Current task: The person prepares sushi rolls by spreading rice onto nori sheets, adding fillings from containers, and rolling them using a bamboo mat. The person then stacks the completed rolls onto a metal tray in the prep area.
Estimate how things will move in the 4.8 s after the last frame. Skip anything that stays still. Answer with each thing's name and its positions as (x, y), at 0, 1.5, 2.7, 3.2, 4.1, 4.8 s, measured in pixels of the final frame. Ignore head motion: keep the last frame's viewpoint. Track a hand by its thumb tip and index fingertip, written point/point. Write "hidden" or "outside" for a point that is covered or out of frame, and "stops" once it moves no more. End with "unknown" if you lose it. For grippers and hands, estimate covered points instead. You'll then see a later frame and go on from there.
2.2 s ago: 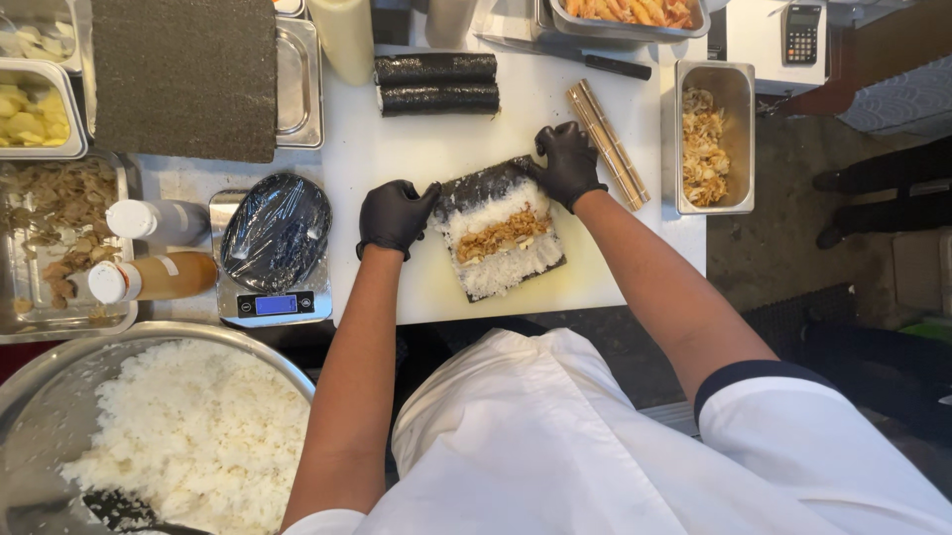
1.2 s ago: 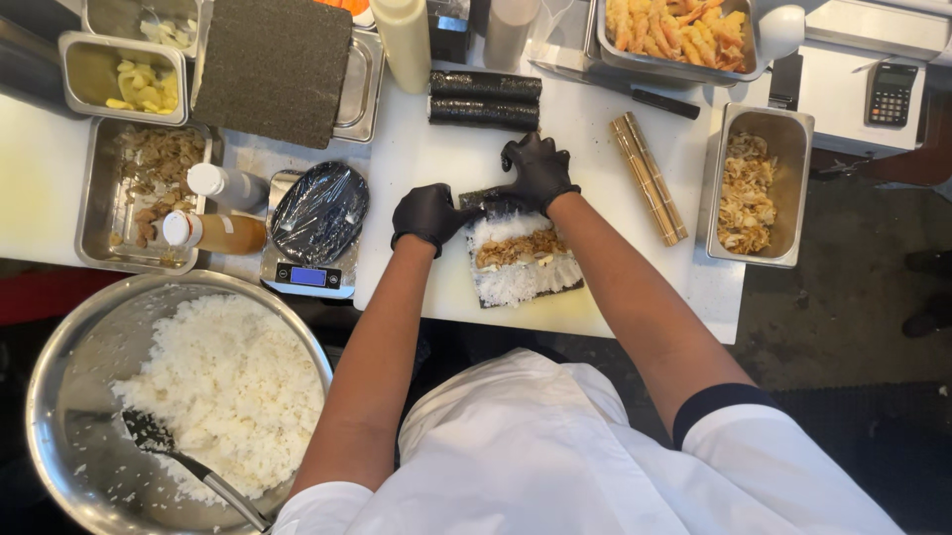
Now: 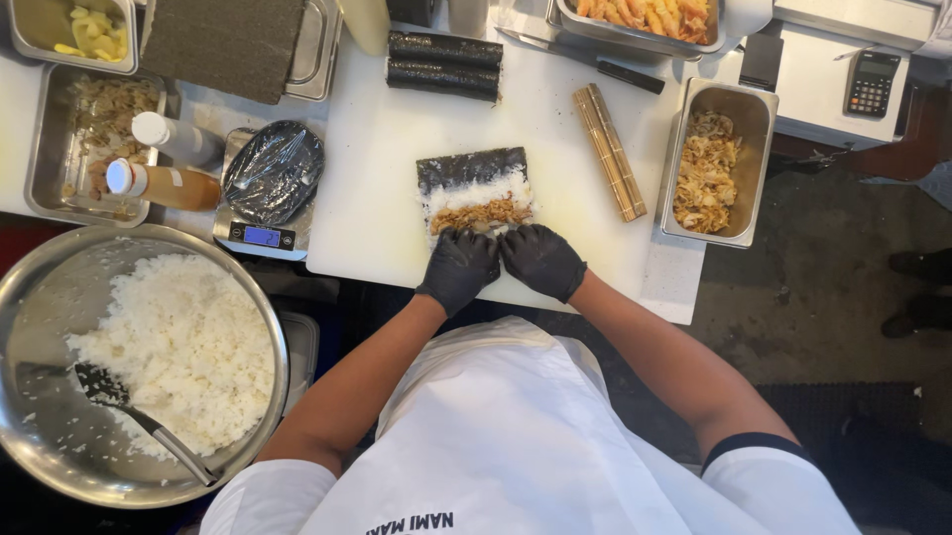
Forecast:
nori sushi roll: (476, 201) (481, 177) (486, 176) (486, 174) (496, 185) (494, 169)
left hand: (490, 261)/(485, 250) (493, 218)/(470, 179) (494, 217)/(478, 185) (517, 225)/(483, 179) (518, 246)/(481, 178) (536, 231)/(498, 161)
right hand: (507, 257)/(508, 244) (518, 163)/(523, 140) (503, 206)/(498, 192) (504, 205)/(506, 196) (499, 213)/(517, 169) (504, 200)/(520, 161)

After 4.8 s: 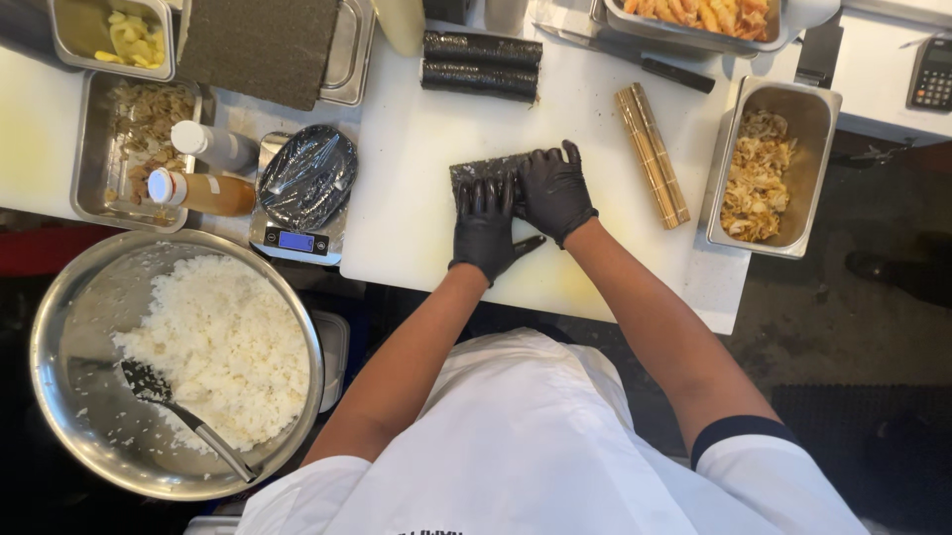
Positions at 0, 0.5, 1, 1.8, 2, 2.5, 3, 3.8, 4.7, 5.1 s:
nori sushi roll: (503, 181) (499, 188) (495, 196) (537, 221) (551, 236) hidden hidden (613, 313) stops
plastic-wrapped bamboo mat: (652, 155) (652, 155) (652, 155) (654, 172) (654, 180) (573, 225) (566, 223) (578, 196) (541, 248) (545, 255)
left hand: (542, 243)/(507, 173) (540, 256)/(506, 187) (536, 260)/(508, 189) (525, 230)/(519, 188) (502, 231)/(507, 197) (497, 232)/(482, 216) (526, 232)/(529, 214) (491, 187)/(471, 191) (497, 238)/(508, 222) (493, 267)/(483, 255)
right hand: (513, 210)/(530, 172) (511, 202)/(528, 179) (511, 201)/(528, 186) (671, 189)/(683, 179) (672, 189)/(676, 194) (566, 261)/(577, 237) (584, 232)/(587, 222) (654, 163)/(648, 168) (569, 242)/(564, 232) (579, 251)/(610, 211)

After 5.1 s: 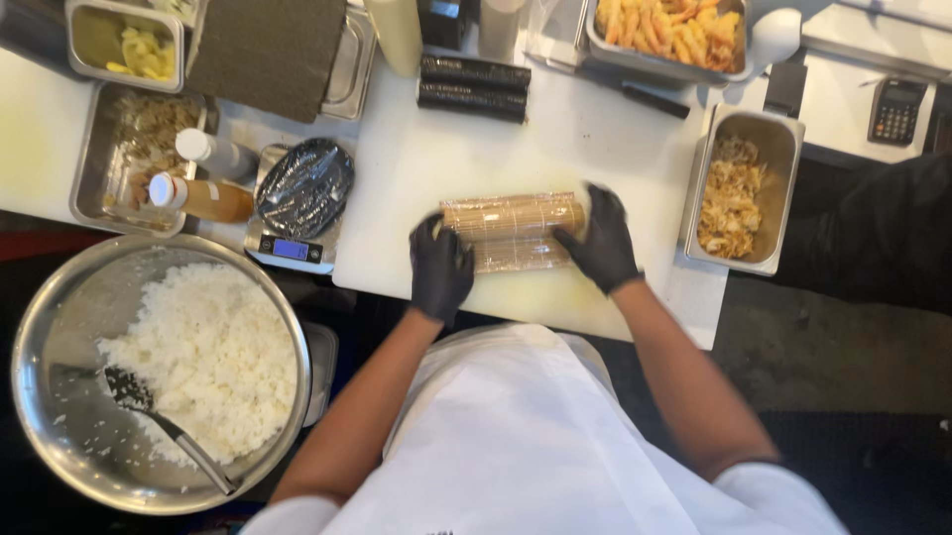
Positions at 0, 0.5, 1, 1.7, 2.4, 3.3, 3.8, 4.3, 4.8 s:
nori sushi roll: (526, 221) (526, 221) hidden hidden hidden hidden hidden hidden (658, 298)
plastic-wrapped bamboo mat: (512, 229) (511, 215) (522, 211) (524, 212) (535, 194) (510, 234) (469, 268) (473, 270) (604, 173)
left hand: (468, 248)/(459, 236) (440, 215)/(427, 225) (547, 245)/(518, 200) (566, 229)/(540, 205) (571, 221)/(542, 197) (456, 251)/(420, 218) (468, 282)/(431, 253) (457, 278)/(431, 248) (526, 282)/(518, 233)
right hand: (553, 235)/(581, 195) (579, 184)/(578, 195) (584, 241)/(587, 215) (583, 222)/(585, 196) (593, 214)/(603, 184) (603, 233)/(609, 237) (467, 282)/(461, 252) (489, 286)/(493, 237) (661, 186)/(659, 168)

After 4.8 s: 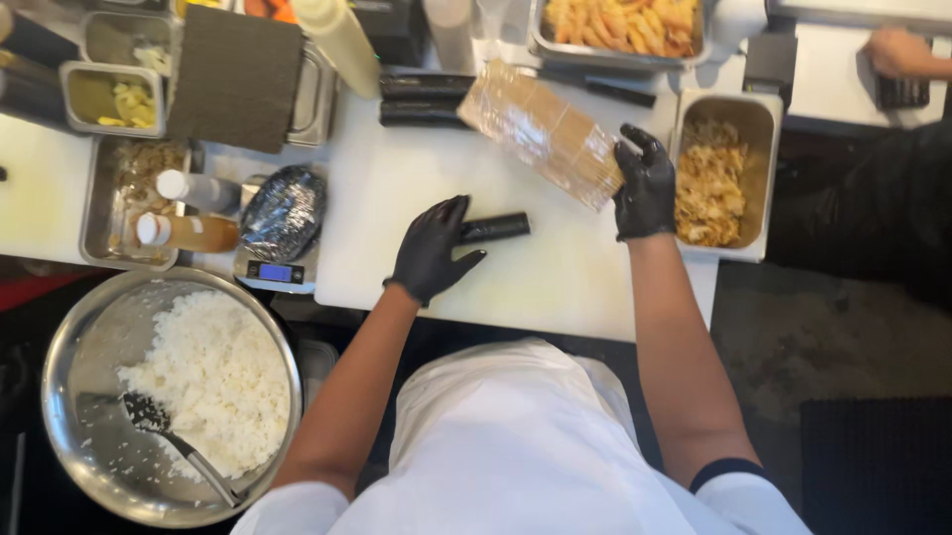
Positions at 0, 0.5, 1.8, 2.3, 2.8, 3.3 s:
nori sushi roll: (476, 230) (410, 137) (453, 220) (504, 370) (155, 470) outside
nori sushi roll: (427, 114) (427, 114) (444, 184) (477, 330) (122, 447) outside
nori sushi roll: (427, 88) (427, 88) (438, 154) (447, 288) (85, 443) outside
plastic-wrapped bamboo mat: (541, 134) (570, 114) (570, 114) (570, 114) hidden hidden
left hand: (476, 253)/(462, 203) (424, 147)/(423, 125) (463, 230)/(434, 135) (491, 387)/(392, 290) outside/(24, 512) outside/(3, 529)
right hand: (616, 145)/(618, 127) (581, 211)/(613, 177) (445, 228)/(451, 190) (438, 329)/(410, 302) (152, 510)/(140, 471) outside

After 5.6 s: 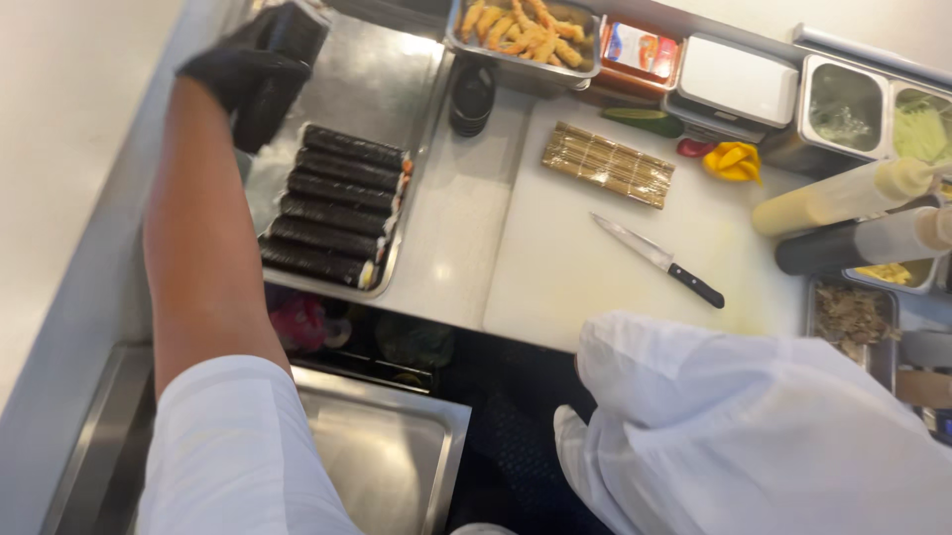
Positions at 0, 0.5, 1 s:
nori sushi roll: (272, 89) (340, 116) (341, 155)
nori sushi roll: (283, 71) (345, 90) (352, 131)
nori sushi roll: (295, 52) (353, 62) (361, 109)
left hand: (299, 77)/(312, 46) (359, 94)/(360, 34) (312, 100)/(283, 66)

